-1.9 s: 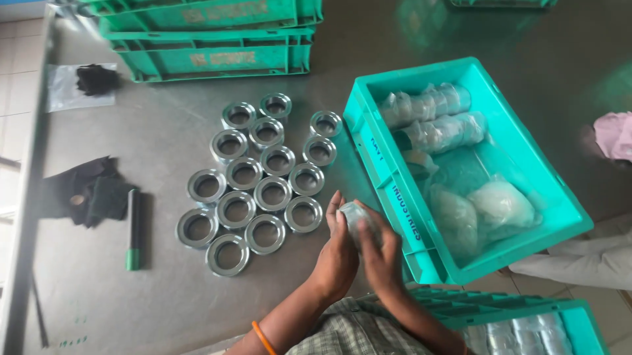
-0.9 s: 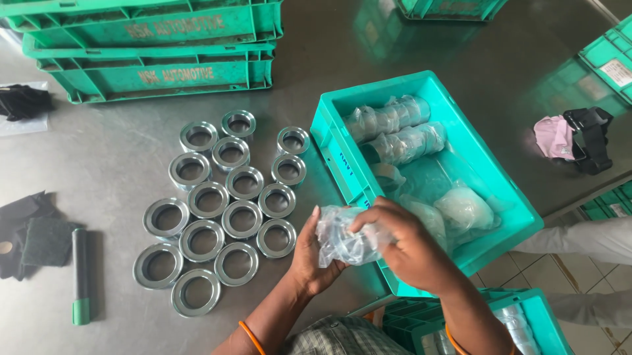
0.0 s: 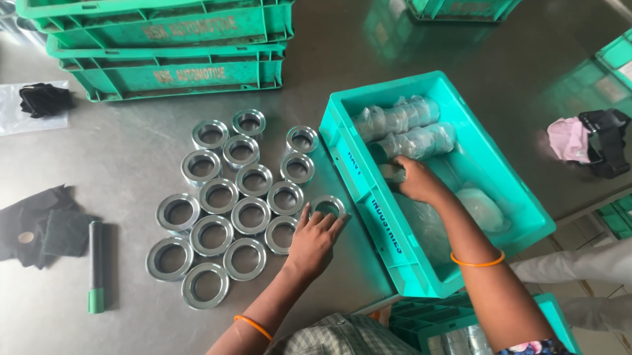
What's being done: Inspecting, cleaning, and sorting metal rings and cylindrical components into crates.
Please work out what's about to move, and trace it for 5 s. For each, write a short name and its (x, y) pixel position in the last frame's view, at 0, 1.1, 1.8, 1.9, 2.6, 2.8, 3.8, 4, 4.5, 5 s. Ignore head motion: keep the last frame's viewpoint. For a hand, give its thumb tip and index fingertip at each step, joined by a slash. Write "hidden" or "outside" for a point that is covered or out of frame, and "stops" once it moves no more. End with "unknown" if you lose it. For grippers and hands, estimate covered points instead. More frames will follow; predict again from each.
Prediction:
shiny metal ring: (391, 174) (347, 254) (329, 254) (330, 259) (304, 258) (295, 242) (287, 226) stops
shiny metal ring: hidden hidden hidden hidden (390, 167) (387, 166) (326, 222) (336, 219) (326, 248) (298, 269)
shiny metal ring: (283, 235) (283, 235) (283, 235) (283, 235) (280, 227) (268, 214) (259, 203) stops
shiny metal ring: (250, 216) (250, 216) (250, 216) (250, 216) (250, 216) (229, 207) (220, 195) stops
bunch of clear plastic wrappers: (420, 207) (367, 302) (397, 260) (440, 235) (422, 216) (423, 214) (381, 285) (379, 291) (365, 291) (461, 185)
left hand: (329, 235)/(347, 212) (302, 226)/(334, 203) (305, 232)/(329, 246) (325, 252)/(331, 256) (316, 279)/(304, 257) (307, 264)/(296, 238) (303, 217)/(312, 195) (305, 222)/(316, 193) (292, 223)/(330, 223) (298, 264)/(298, 255)
right hand: (384, 185)/(388, 165) (356, 253)/(348, 232) (422, 224)/(425, 212) (458, 180)/(455, 158) (383, 177)/(377, 159) (384, 175)/(384, 173) (342, 239)/(344, 206) (340, 249)/(339, 231) (343, 268)/(357, 257) (441, 125)/(448, 111)

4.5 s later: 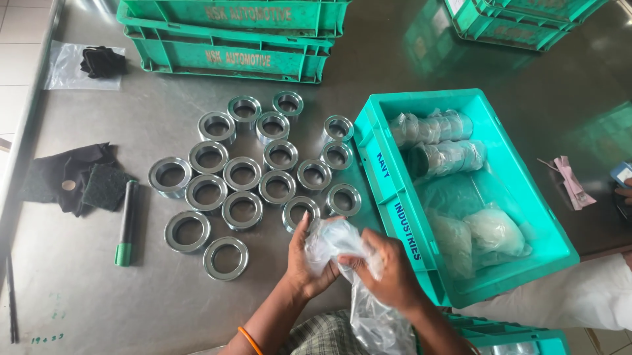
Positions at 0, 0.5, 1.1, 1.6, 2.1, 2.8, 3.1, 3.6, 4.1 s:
shiny metal ring: (334, 245) (302, 261) (275, 250) (272, 244) stops
shiny metal ring: hidden hidden (415, 161) (414, 185) (344, 237) (331, 242) (337, 251) (342, 238) (347, 210)
shiny metal ring: hidden hidden hidden hidden hidden hidden hidden (429, 164) (461, 147)
bunch of clear plastic wrappers: (367, 291) (477, 200) (441, 213) (466, 250) (384, 297) (479, 231) (453, 201) (447, 211) (469, 215)
left hand: (304, 214)/(341, 219) (305, 256)/(306, 248) (261, 245)/(265, 234) (300, 207)/(328, 194) (320, 220)/(343, 207) (307, 215)/(339, 232) (342, 233)/(333, 248) (333, 231)/(332, 227) (340, 201)/(340, 194)
right hand: (348, 265)/(364, 257) (465, 137)/(473, 124) (410, 165)/(410, 152) (434, 177)/(427, 155) (355, 259)/(351, 238) (500, 195)/(531, 157) (432, 153)/(448, 138) (428, 172)/(419, 152) (471, 159)/(483, 131)

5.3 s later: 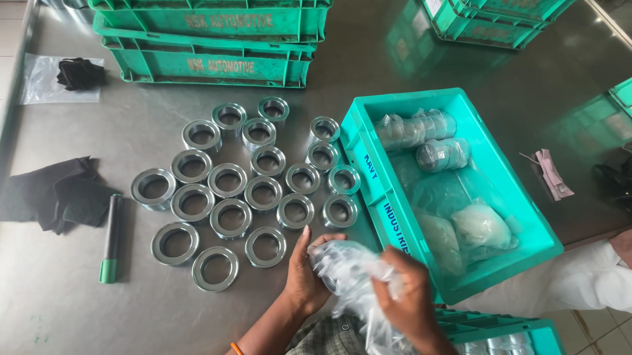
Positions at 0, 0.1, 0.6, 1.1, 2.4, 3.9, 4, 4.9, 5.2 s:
shiny metal ring: (295, 211) (295, 211) (295, 211) (292, 185) stops
shiny metal ring: (266, 247) (266, 247) (266, 247) (260, 229) stops
shiny metal ring: (331, 261) (332, 265) (306, 251) (300, 216) stops
shiny metal ring: hidden hidden hidden (424, 161) (336, 253) (231, 257) stops
shiny metal ring: hidden hidden hidden hidden hidden (449, 156) (450, 152) (314, 256) (314, 258)
shiny metal ring: (302, 178) (302, 178) (302, 178) (302, 157) stops
bunch of clear plastic wrappers: (367, 291) (386, 279) (453, 190) (440, 201) (373, 311) (470, 191) (467, 200) (352, 321) (357, 322)
left hand: (305, 225)/(343, 234) (318, 233)/(341, 242) (322, 267)/(332, 241) (320, 226)/(322, 198) (282, 222)/(333, 222) (276, 261)/(254, 248) (277, 254)/(272, 243) (281, 239)/(308, 216) (276, 240)/(308, 218)
right hand: (368, 277)/(375, 273) (407, 264)/(413, 254) (431, 156)/(444, 134) (421, 170)/(411, 150) (331, 290)/(337, 249) (460, 157)/(466, 140) (461, 167)/(462, 145) (315, 289)/(321, 239) (318, 290)/(333, 260)

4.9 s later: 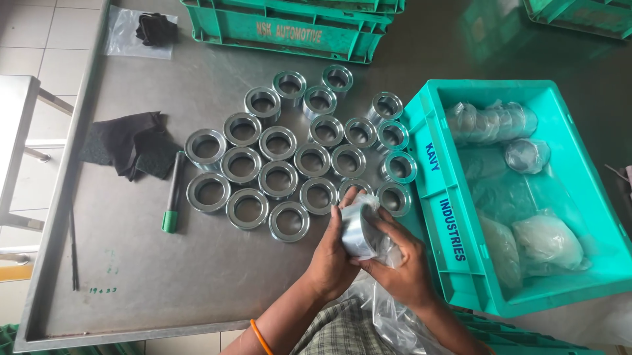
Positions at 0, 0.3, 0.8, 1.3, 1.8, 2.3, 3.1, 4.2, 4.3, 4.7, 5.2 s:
shiny metal ring: (359, 231) (359, 233) (366, 234) (364, 238) (343, 231) (340, 240) (346, 216) (353, 209) stops
shiny metal ring: (526, 156) (526, 156) (526, 156) (526, 156) (526, 156) (526, 156) (518, 158) (382, 232) (384, 235) (363, 252) (344, 242)
bunch of clear plastic wrappers: (387, 301) (391, 304) (392, 300) (383, 297) (397, 274) (456, 236) (517, 196) (399, 296) (404, 297) (393, 304) (414, 276)
left hand: (329, 207)/(357, 190) (324, 208)/(357, 192) (344, 214)/(365, 199) (371, 242)/(370, 209) (311, 208)/(341, 228) (339, 236)/(336, 234) (332, 212)/(336, 194) (380, 228)/(378, 200) (384, 234)/(383, 200) (335, 211)/(373, 224) (326, 215)/(358, 227)
right hand: (354, 262)/(369, 215) (356, 264)/(377, 238) (359, 261)/(367, 230) (367, 271)/(371, 251) (399, 242)/(411, 237) unknown

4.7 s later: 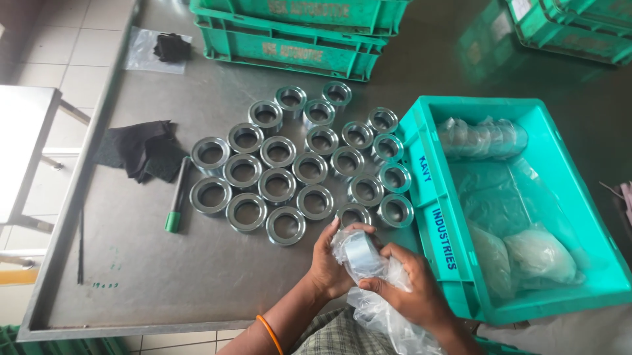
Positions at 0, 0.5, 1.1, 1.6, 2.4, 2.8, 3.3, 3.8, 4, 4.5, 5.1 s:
shiny metal ring: (359, 255) (342, 247) (318, 262) (317, 260) (330, 244) stops
bunch of clear plastic wrappers: (390, 308) (410, 280) (482, 261) (468, 269) (429, 241) (405, 310) (394, 333) (421, 313) (433, 303) (470, 275) (427, 270)
small clear plastic bag: hidden hidden hidden hidden (368, 172) (334, 180) (363, 196) (370, 206) (388, 210) (425, 219) (436, 227)
left hand: (333, 218)/(371, 231) (325, 223)/(357, 235) (314, 259)/(309, 247) (306, 251)/(305, 242) (339, 175)/(348, 167) (312, 183)/(318, 173) (344, 192)/(350, 186) (351, 203)/(360, 192) (365, 207)/(374, 196) (404, 216)/(406, 204) (414, 227)/(418, 235)
right hand: (360, 285)/(377, 267) (421, 265)/(435, 264) (499, 246)/(512, 250) (482, 254)/(495, 251) (456, 194)/(465, 186) (454, 334)/(424, 296) (392, 348)/(369, 341) outside outside (466, 271)/(487, 260) (407, 278)/(423, 254)

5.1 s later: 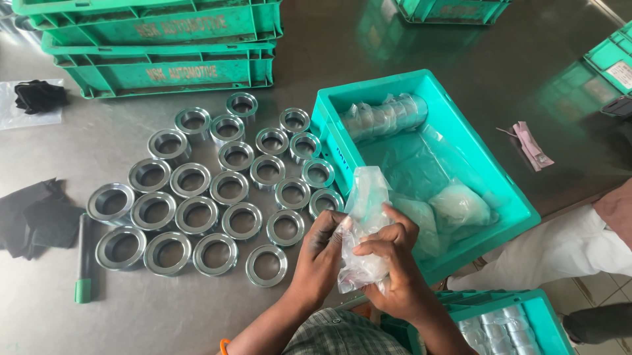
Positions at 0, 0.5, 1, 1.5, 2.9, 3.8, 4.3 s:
bunch of clear plastic wrappers: (367, 261) (365, 272) (373, 248) (387, 214) (411, 202) (447, 195) (463, 178)
small clear plastic bag: (365, 217) (361, 203) (362, 199) (384, 209) (411, 201) (447, 195) (463, 178)
stuffed plastic bag bundle: (417, 222) (417, 222) (417, 222) hidden hidden (418, 180) (414, 120)
stuffed plastic bag bundle: (460, 206) (460, 206) (460, 206) (460, 206) (460, 206) (481, 198) (473, 201)
left hand: (346, 223)/(353, 229) (341, 216)/(346, 225) (350, 224)/(352, 223) (392, 262)/(386, 252) (417, 236)/(411, 230) (401, 165)/(409, 158) (396, 125)/(387, 115)
right hand: (352, 275)/(358, 248) (359, 274)/(352, 269) (361, 251)/(369, 210) (393, 213)/(412, 200) (422, 228)/(431, 227) (443, 183)/(433, 162) (469, 170)/(458, 163)

